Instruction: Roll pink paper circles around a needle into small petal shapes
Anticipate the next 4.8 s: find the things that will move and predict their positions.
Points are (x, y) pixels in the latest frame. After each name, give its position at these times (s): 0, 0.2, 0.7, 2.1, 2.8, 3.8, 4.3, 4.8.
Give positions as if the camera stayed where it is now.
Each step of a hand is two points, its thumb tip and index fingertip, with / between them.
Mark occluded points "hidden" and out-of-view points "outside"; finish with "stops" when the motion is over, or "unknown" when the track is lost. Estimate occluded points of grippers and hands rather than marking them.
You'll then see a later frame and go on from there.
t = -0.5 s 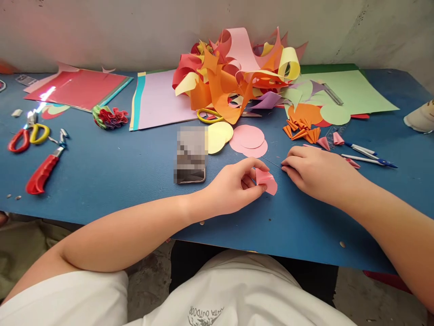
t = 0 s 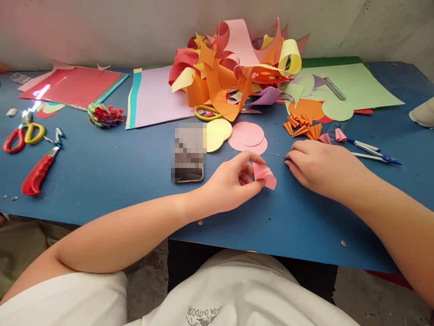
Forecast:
pink paper piece: (264, 176) (264, 174) (259, 159) (266, 177) (263, 174) (268, 164) (269, 167) (264, 179)
thin metal needle: (277, 155) (276, 156) (288, 153) (284, 162) (283, 163) hidden hidden (286, 164)
left hand: (266, 183)/(264, 170) (267, 181)/(262, 167) (262, 166)/(251, 150) (275, 188)/(262, 175) (276, 183)/(267, 178) (270, 162)/(258, 168) (275, 183)/(270, 174) (271, 186)/(263, 191)
right hand: (289, 159)/(293, 164) (291, 156)/(292, 161) (302, 158)/(302, 165) (267, 185)/(272, 187) (269, 181)/(272, 188) (273, 170)/(274, 176) (271, 175)/(265, 176) (266, 183)/(268, 181)

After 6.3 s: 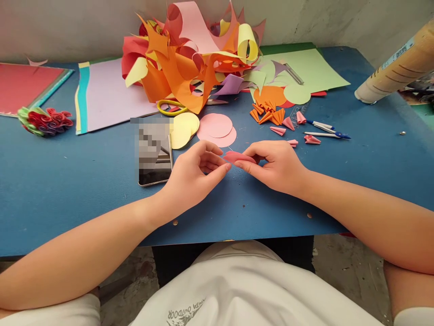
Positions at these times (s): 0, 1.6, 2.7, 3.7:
pink paper piece: (237, 158) (229, 170) (234, 164) (230, 164)
left hand: (235, 166)/(223, 161) (233, 174)/(230, 181) unknown
right hand: (237, 163)/(247, 169) (235, 170)/(237, 169) (239, 164)/(245, 170) (237, 165)/(237, 169)

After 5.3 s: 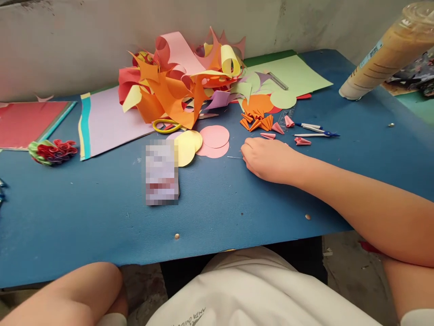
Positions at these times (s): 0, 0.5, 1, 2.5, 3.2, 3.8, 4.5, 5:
pink paper piece: hidden hidden (203, 169) (216, 174) (216, 177) stops
thin metal needle: (235, 158) (239, 162) (245, 169) (242, 150) (247, 150) (242, 151) (237, 147) (239, 148)
right hand: (248, 159)/(248, 159) (250, 158)/(246, 159) (239, 157)/(226, 144) (226, 177)/(228, 171) (228, 177)/(228, 180) stops

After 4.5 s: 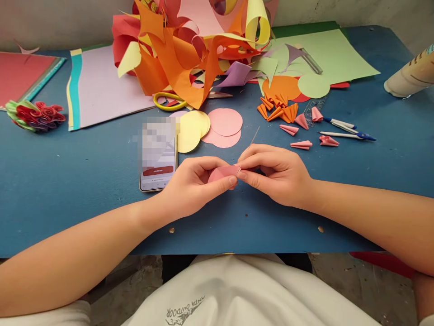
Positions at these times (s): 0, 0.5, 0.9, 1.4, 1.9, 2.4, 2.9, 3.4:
left hand: (241, 188)/(238, 184) (245, 187)/(237, 183) (242, 181)/(234, 183) (240, 180)/(234, 187) (239, 180)/(225, 194) (239, 180)/(232, 190) (238, 179)/(237, 182) (239, 181)/(237, 185)
right hand: (238, 176)/(236, 178) (239, 176)/(237, 180) (240, 175)/(239, 179) (238, 177)/(244, 180) (237, 175)/(243, 183) (238, 173)/(239, 181) (237, 175)/(239, 178) (235, 186)/(244, 181)

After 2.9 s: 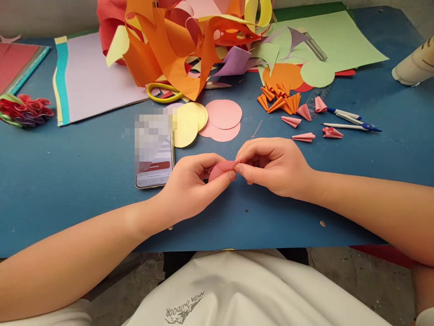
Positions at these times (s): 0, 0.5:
right hand: (236, 170)/(238, 173) (234, 182)/(244, 176)

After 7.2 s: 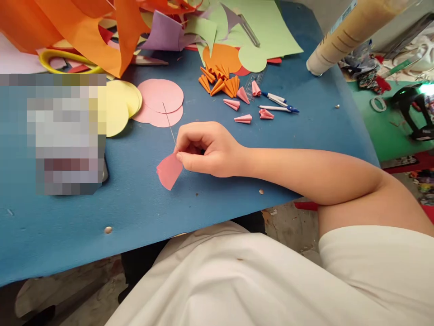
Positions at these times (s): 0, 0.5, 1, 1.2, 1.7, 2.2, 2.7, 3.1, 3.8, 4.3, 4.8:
pink paper piece: (170, 170) (169, 172) (167, 153) (161, 147) (159, 148) (159, 153) (160, 155) (161, 154) (160, 153) (161, 152) (159, 149)
thin metal needle: (170, 124) (169, 127) (173, 116) (175, 112) (180, 100) (181, 104) (179, 111) (192, 107) (182, 105) (191, 104) (181, 101)
right hand: (180, 158)/(186, 161) (179, 159)/(184, 162) (171, 142)/(179, 147) (168, 142)/(178, 146) (167, 148)/(176, 149) (169, 150)/(178, 152) (171, 156)/(179, 155) (174, 148)/(176, 155) (166, 151)/(179, 154) (174, 146)/(175, 154) (165, 149)/(177, 149)

